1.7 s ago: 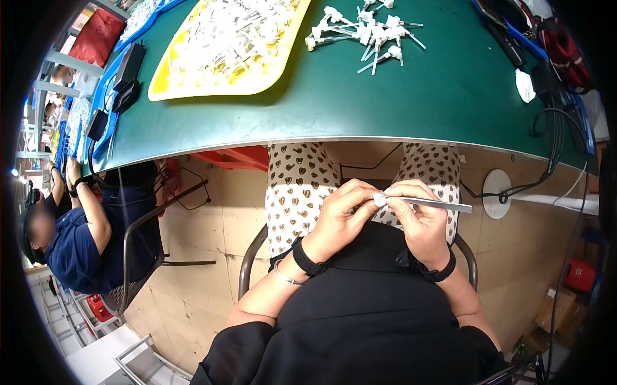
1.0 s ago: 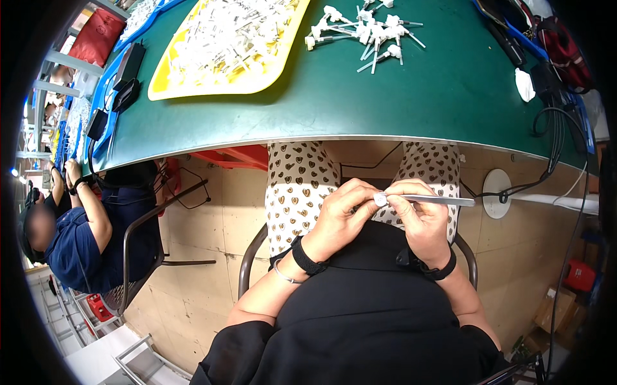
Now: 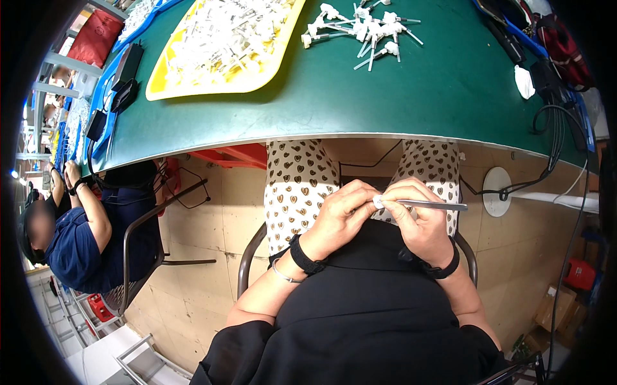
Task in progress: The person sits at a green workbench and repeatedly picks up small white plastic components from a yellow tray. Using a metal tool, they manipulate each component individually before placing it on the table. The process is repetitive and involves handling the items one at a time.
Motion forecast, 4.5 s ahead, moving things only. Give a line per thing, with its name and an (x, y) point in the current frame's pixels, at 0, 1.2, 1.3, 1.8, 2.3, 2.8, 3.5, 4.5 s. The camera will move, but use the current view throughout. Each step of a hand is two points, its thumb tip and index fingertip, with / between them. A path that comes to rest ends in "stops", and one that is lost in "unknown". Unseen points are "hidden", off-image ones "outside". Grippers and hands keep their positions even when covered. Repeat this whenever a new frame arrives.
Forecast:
metal tweezers: (426, 204) (441, 190) (441, 192) (445, 193) (442, 187) (439, 182) (414, 168) (412, 161)
white plastic pump with tube: (379, 201) (266, 83) hidden hidden hidden hidden hidden hidden
white plastic pump with tube: (308, 40) (308, 40) (308, 40) (320, 51) (334, 65) (351, 83) (385, 197) (370, 184)
left hand: (377, 204)/(381, 197) (291, 111)/(287, 93) (207, 40)/(190, 19) (304, 44)/(315, 31) (325, 42)/(325, 42) (367, 96)/(372, 71) (385, 206)/(383, 197) (372, 196)/(370, 189)
right hand: (386, 202)/(385, 199) (407, 189)/(406, 179) (405, 191)/(405, 180) (406, 191)/(408, 180) (414, 186)/(411, 177) (413, 179)/(409, 172) (387, 163)/(383, 153) (386, 159)/(383, 151)

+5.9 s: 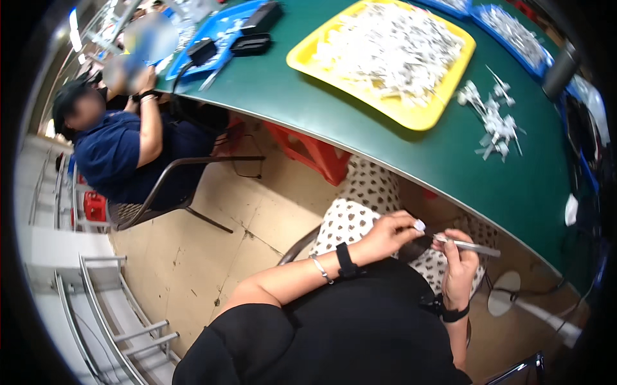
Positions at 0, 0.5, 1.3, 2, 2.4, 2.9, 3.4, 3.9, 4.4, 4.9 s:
metal tweezers: (468, 245) (466, 256) (465, 258) (467, 257) (467, 257) (462, 260) (466, 260) stops
white plastic pump with tube: (419, 226) (424, 238) (426, 242) stops
left hand: (417, 234)/(420, 228) (424, 242)/(428, 237) (423, 246)/(428, 240) unknown
right hand: (449, 241)/(447, 231) (441, 246)/(442, 237) (440, 245)/(440, 240) stops

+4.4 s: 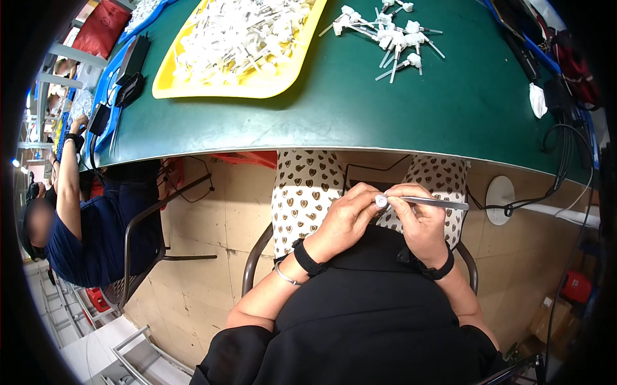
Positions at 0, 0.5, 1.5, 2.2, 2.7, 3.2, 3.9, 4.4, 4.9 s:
metal tweezers: (428, 201) (431, 199) (432, 198) (431, 199) (429, 205) (429, 203) (419, 209) (432, 199) (446, 189)
white plastic pump with tube: (381, 200) (381, 200) (380, 199) (380, 199) (380, 198) (381, 199) (380, 205) (377, 195) (387, 189)
left hand: (379, 206)/(383, 198) (379, 206)/(383, 198) (379, 205)/(383, 196) (378, 204)/(384, 196) (380, 203)/(384, 194) (380, 205)/(384, 196) (379, 209)/(385, 200) (379, 199)/(389, 192) (385, 199)/(391, 185)
right hand: (391, 199)/(389, 194) (394, 197)/(392, 194) (396, 196)/(392, 192) (393, 199)/(391, 196) (390, 201)/(389, 194) (392, 199)/(389, 195) (387, 204)/(386, 201) (398, 200)/(397, 191) (421, 188)/(419, 180)

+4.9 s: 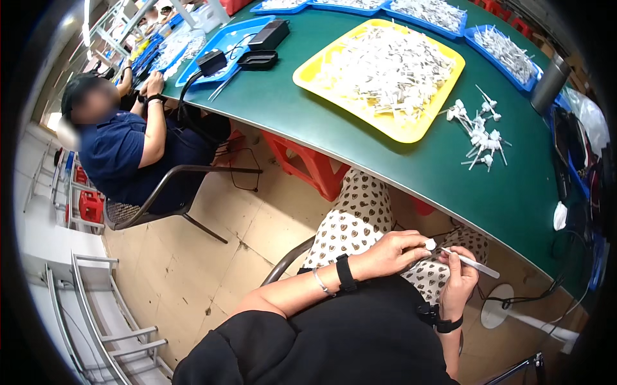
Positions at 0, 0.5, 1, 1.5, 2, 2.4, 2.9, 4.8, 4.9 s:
metal tweezers: (469, 262) (470, 265) (476, 261) (476, 258) (482, 265) (468, 257) (464, 257) (462, 264) (461, 264)
white plastic pump with tube: hidden hidden hidden hidden (450, 236) (438, 255) (424, 244) (422, 254) (422, 254)
left hand: (425, 252)/(433, 243) (403, 69)/(379, 53) (455, 133)/(455, 128) (466, 128)/(464, 125) (431, 240)/(433, 239) (423, 259)/(427, 253) (418, 253)/(423, 244) (417, 256)/(424, 249) (417, 256)/(423, 250)
right hand: (452, 254)/(452, 248) (450, 256)/(450, 251) (460, 251)/(458, 245) (461, 250)/(459, 243) (482, 267)/(476, 253) (465, 257)/(456, 246) (446, 253)/(443, 243) (437, 252)/(434, 251) (436, 252)/(433, 252)

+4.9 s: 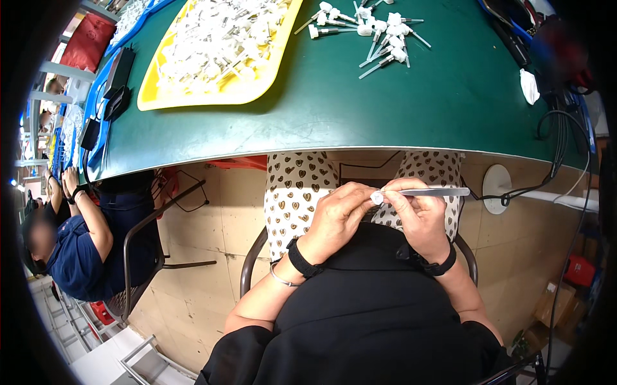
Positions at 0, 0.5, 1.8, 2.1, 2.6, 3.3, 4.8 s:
metal tweezers: (428, 193) (429, 194) (428, 194) (428, 194) (426, 204) (430, 205) (432, 197)

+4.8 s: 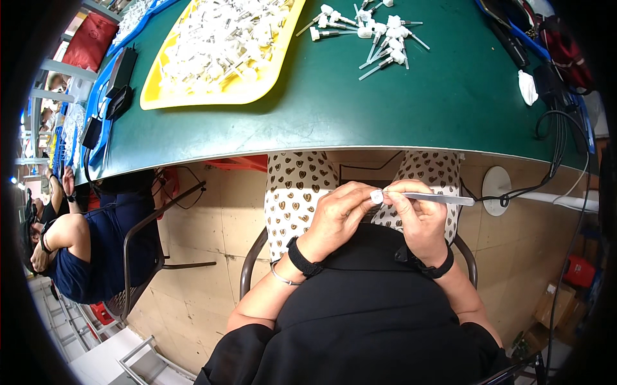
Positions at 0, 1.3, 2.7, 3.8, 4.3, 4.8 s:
metal tweezers: (431, 197) (456, 212) (451, 208) (457, 234) (475, 221) (489, 248)
white plastic pump with tube: (376, 196) (313, 134) (373, 119) (381, 223) outside (358, 257)
left hand: (374, 202)/(378, 191) (321, 151)/(333, 135) (370, 130)/(371, 118) (387, 239)/(391, 230) outside unknown
right hand: (392, 194)/(389, 192) (428, 210)/(422, 200) (420, 210)/(414, 201) (428, 233)/(425, 218) (455, 220)/(448, 204) (461, 249)/(456, 234)

